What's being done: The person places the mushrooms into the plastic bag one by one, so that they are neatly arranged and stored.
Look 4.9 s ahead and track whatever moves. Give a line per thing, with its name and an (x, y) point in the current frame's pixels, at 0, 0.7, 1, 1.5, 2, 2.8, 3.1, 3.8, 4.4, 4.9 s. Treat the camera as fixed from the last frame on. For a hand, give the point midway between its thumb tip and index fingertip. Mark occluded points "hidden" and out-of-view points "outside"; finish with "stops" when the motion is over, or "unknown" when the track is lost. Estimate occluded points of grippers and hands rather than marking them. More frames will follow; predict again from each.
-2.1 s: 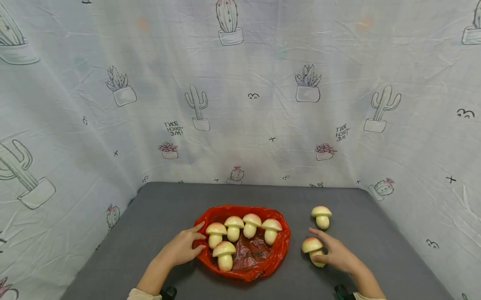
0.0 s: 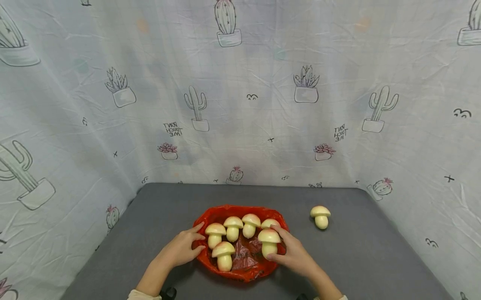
cream mushroom with pink-tinged cap: (269, 242) (245, 250) stops
cream mushroom with pink-tinged cap: (321, 217) (321, 217) (321, 217) (321, 217) (321, 217) (321, 217) (319, 216) (312, 212) (286, 220) (268, 241)
right hand: (266, 242) (242, 249) (240, 251) (247, 242) (299, 217) (318, 213) (318, 215) (312, 212) (285, 220) (265, 240)

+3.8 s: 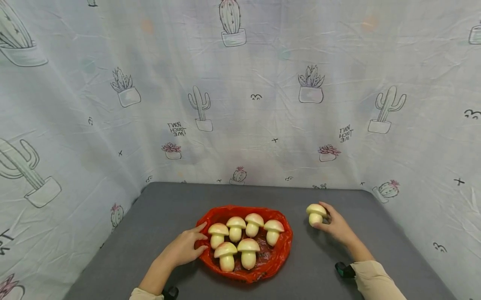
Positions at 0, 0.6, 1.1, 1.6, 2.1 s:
cream mushroom with pink-tinged cap: (316, 214) (290, 222) (271, 242) (266, 250) (266, 251)
right hand: (316, 214) (289, 221) (268, 241) (262, 250) (265, 246)

